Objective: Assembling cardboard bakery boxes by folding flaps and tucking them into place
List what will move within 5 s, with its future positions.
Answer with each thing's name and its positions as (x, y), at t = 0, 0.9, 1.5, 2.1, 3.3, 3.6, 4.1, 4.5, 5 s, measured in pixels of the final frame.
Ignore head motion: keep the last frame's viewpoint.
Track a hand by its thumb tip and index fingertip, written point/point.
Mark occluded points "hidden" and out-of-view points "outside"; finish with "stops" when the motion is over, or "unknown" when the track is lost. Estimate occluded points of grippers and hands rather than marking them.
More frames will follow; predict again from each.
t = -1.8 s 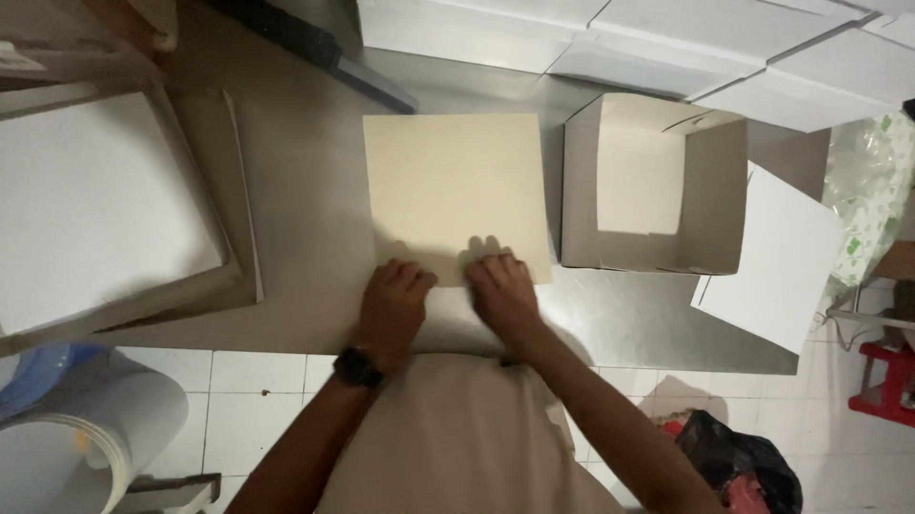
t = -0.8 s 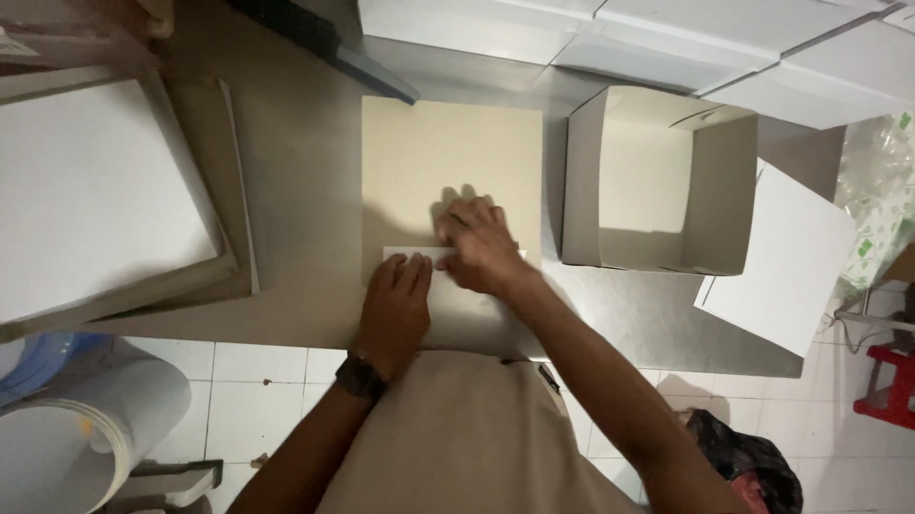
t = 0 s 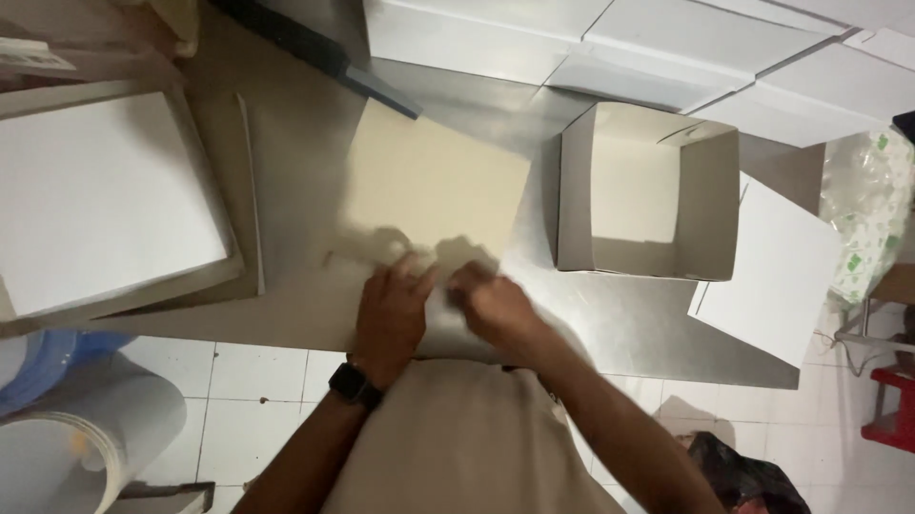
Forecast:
beige cardboard lid sheet with flaps: (425, 204) (412, 227) (413, 221) (417, 195) (401, 194) (404, 197) (403, 196) (405, 193) (406, 212)
left hand: (420, 288)/(434, 270) (361, 323)/(380, 312) (369, 310)/(368, 298) (360, 278)/(360, 268) (418, 320)/(392, 274) (448, 318)/(426, 275) (437, 330)/(395, 279) (354, 286)/(350, 261) (447, 315)/(442, 277)
right hand: (460, 298)/(461, 292) (434, 310)/(425, 308) (415, 296)/(412, 285) (468, 261)/(470, 257) (488, 258)/(495, 254) (487, 260)/(495, 256) (488, 255)/(492, 256) (496, 252)/(497, 235) (506, 252)/(515, 238)

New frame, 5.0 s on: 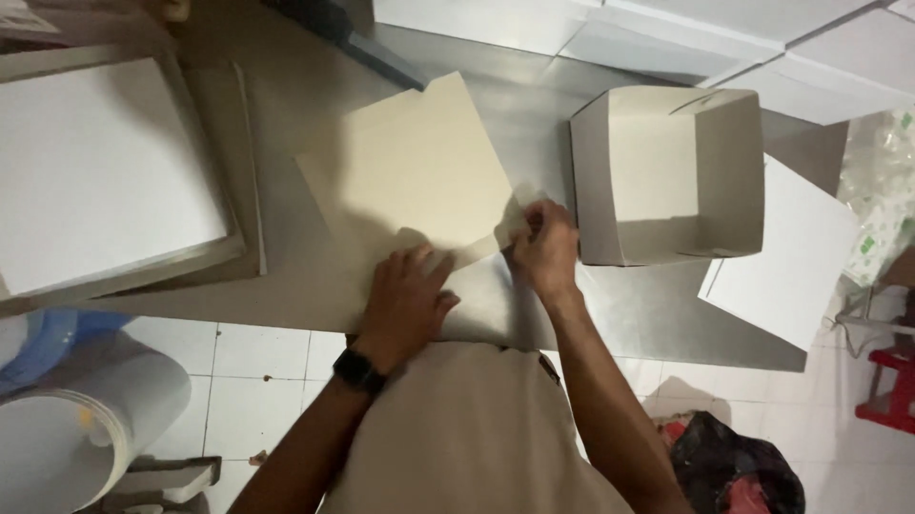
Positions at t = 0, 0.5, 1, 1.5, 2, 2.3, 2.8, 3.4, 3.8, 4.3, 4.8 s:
beige cardboard lid sheet with flaps: (415, 190) (409, 185) (418, 174) (471, 188) (426, 168) (429, 169) (430, 167) (414, 226) (450, 216) (436, 182) (432, 194)
left hand: (457, 297)/(452, 258) (461, 299)/(463, 252) (380, 299)/(390, 286) (435, 288)/(431, 285) (431, 280)/(426, 285) (441, 282)/(448, 275) (418, 267)/(414, 252) (319, 238)/(321, 197) (477, 286)/(479, 227) (420, 278)/(429, 257) (417, 297)/(414, 269)
right hand: (517, 233)/(527, 218) (494, 261)/(504, 246) (500, 235)/(517, 210) (426, 271)/(430, 279) (454, 281)/(448, 281) (467, 254)/(467, 242) (459, 276)/(457, 261) (508, 244)/(511, 237) (526, 242)/(536, 217) (494, 284)/(497, 257) (490, 276)/(511, 232)

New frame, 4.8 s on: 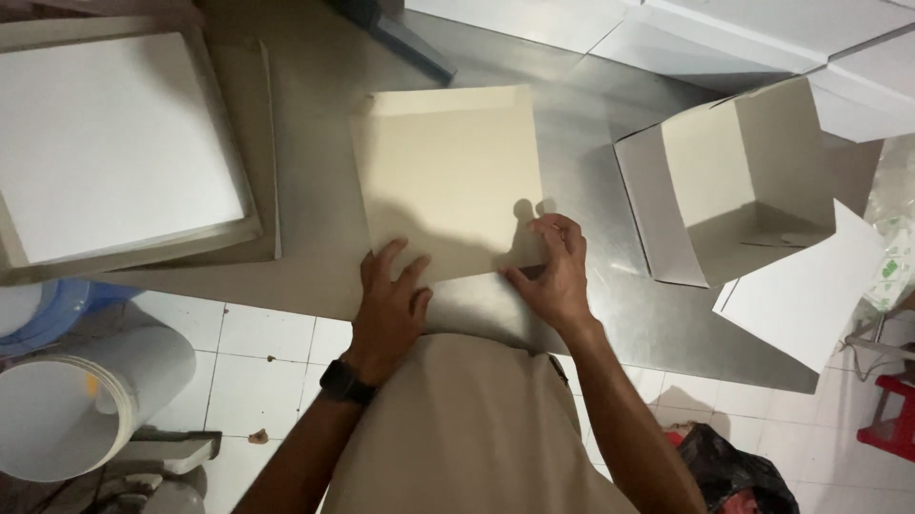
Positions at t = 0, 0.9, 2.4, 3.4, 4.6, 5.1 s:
beige cardboard lid sheet with flaps: (450, 186) (451, 174) (448, 162) (452, 163) (451, 174) (425, 185)
left hand: (429, 289)/(427, 260) (394, 266)/(394, 256) (443, 241)/(429, 240) (428, 261)/(422, 237) (488, 247)/(483, 257) (467, 270)/(476, 273)
right hand: (503, 273)/(528, 230) (460, 264)/(451, 252) (508, 238)/(503, 230) (430, 243)/(432, 218) (526, 257)/(529, 252) (520, 248)/(532, 229)

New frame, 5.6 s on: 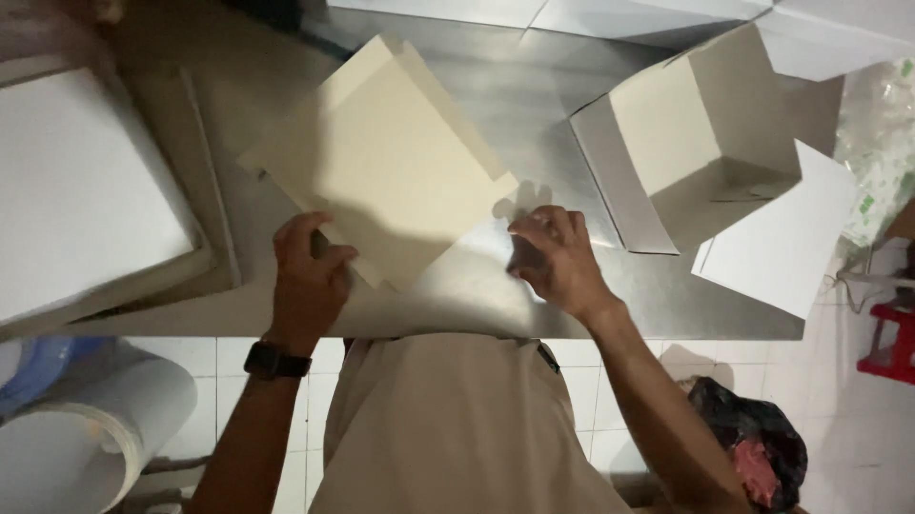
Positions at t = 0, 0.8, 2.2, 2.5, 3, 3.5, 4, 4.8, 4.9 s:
beige cardboard lid sheet with flaps: (382, 163) (400, 195) (407, 188) (407, 177) (402, 178) (400, 178) (405, 178) (424, 167) (432, 166)
left hand: (339, 254)/(348, 260) (340, 279)/(315, 243) (410, 279)/(414, 275) (377, 259)/(363, 269) (384, 295)/(388, 268) (403, 300)/(396, 268) (478, 289)/(471, 264) (362, 277)/(358, 245) (361, 274)/(369, 254)
right hand: (516, 275)/(512, 228) (445, 269)/(443, 259) (441, 262)/(436, 260) (484, 252)/(477, 239) (464, 243)/(475, 249) (427, 262)/(435, 261) (493, 249)/(505, 240) (506, 243)/(507, 230) (525, 241)/(516, 238)

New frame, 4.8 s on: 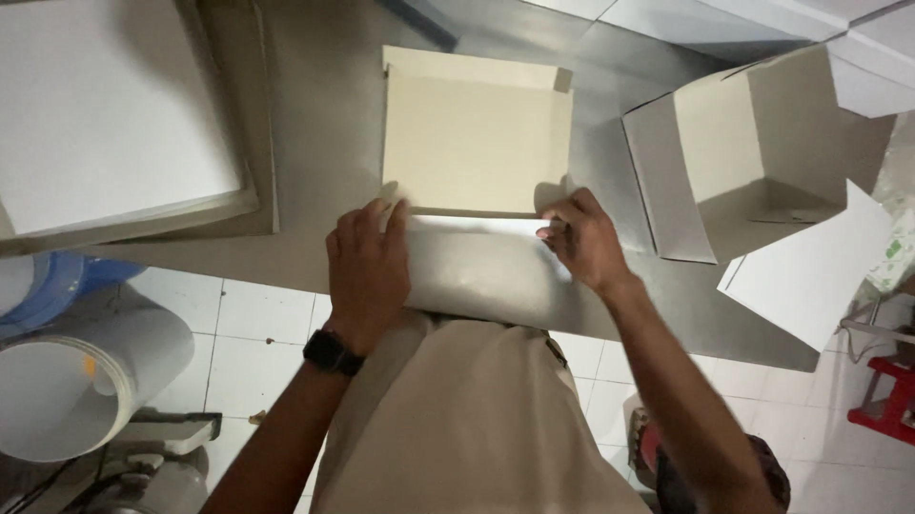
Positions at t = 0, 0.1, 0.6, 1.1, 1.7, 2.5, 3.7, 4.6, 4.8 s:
beige cardboard lid sheet with flaps: (476, 140) (483, 141) (481, 159) (470, 157) (463, 155) (475, 150) (453, 144) (427, 128) (429, 128)
left hand: (400, 240)/(402, 207) (397, 238)/(407, 220) (415, 260)/(427, 250) (402, 260)/(377, 220) (405, 250)/(400, 244) (432, 270)/(414, 236) (528, 229)/(523, 220) (464, 246)/(455, 250) (465, 245)/(457, 245)
right hand: (542, 229)/(545, 217) (561, 230)/(554, 226) (567, 234)/(590, 228) (531, 257)/(539, 245) (522, 252)/(535, 246) (541, 242)/(569, 228) (537, 205)/(542, 192) (474, 234)/(481, 236) (470, 242)/(484, 234)

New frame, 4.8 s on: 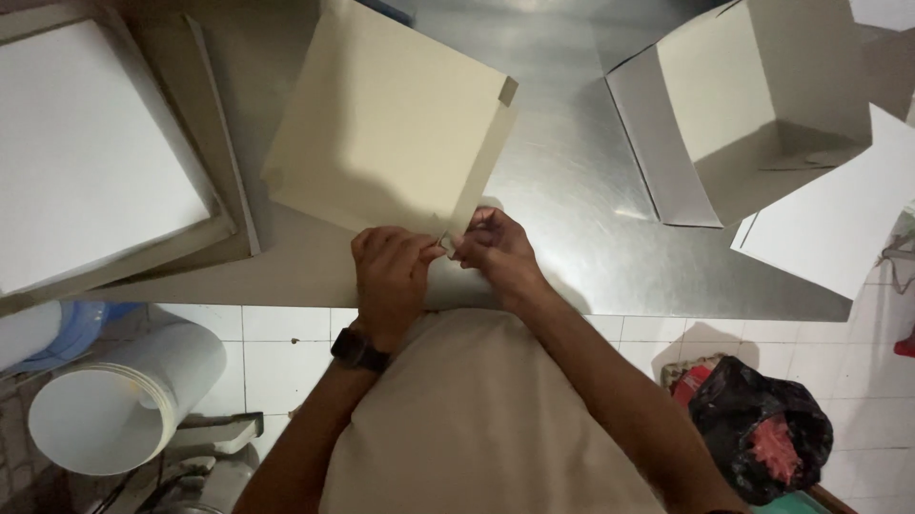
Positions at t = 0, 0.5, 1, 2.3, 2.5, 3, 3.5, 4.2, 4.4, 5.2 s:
beige cardboard lid sheet with flaps: (389, 124) (392, 123) (391, 120) (368, 128) (367, 130) (383, 149) (401, 172) (395, 231) stops
left hand: (444, 244)/(436, 244) (446, 248)/(438, 247) (448, 250)/(443, 240) (426, 254)/(419, 255) (423, 253)/(420, 255) (406, 281)/(403, 279) (518, 106)/(484, 140) (476, 175)/(478, 178) stops
right hand: (452, 236)/(467, 225) (454, 243)/(473, 228) (451, 239)/(477, 221) (440, 250)/(461, 232) (443, 243)/(461, 229) (490, 214)/(505, 202) (504, 165)/(515, 156) (494, 172)/(508, 158) (496, 172)/(516, 156) (485, 175)/(511, 150)

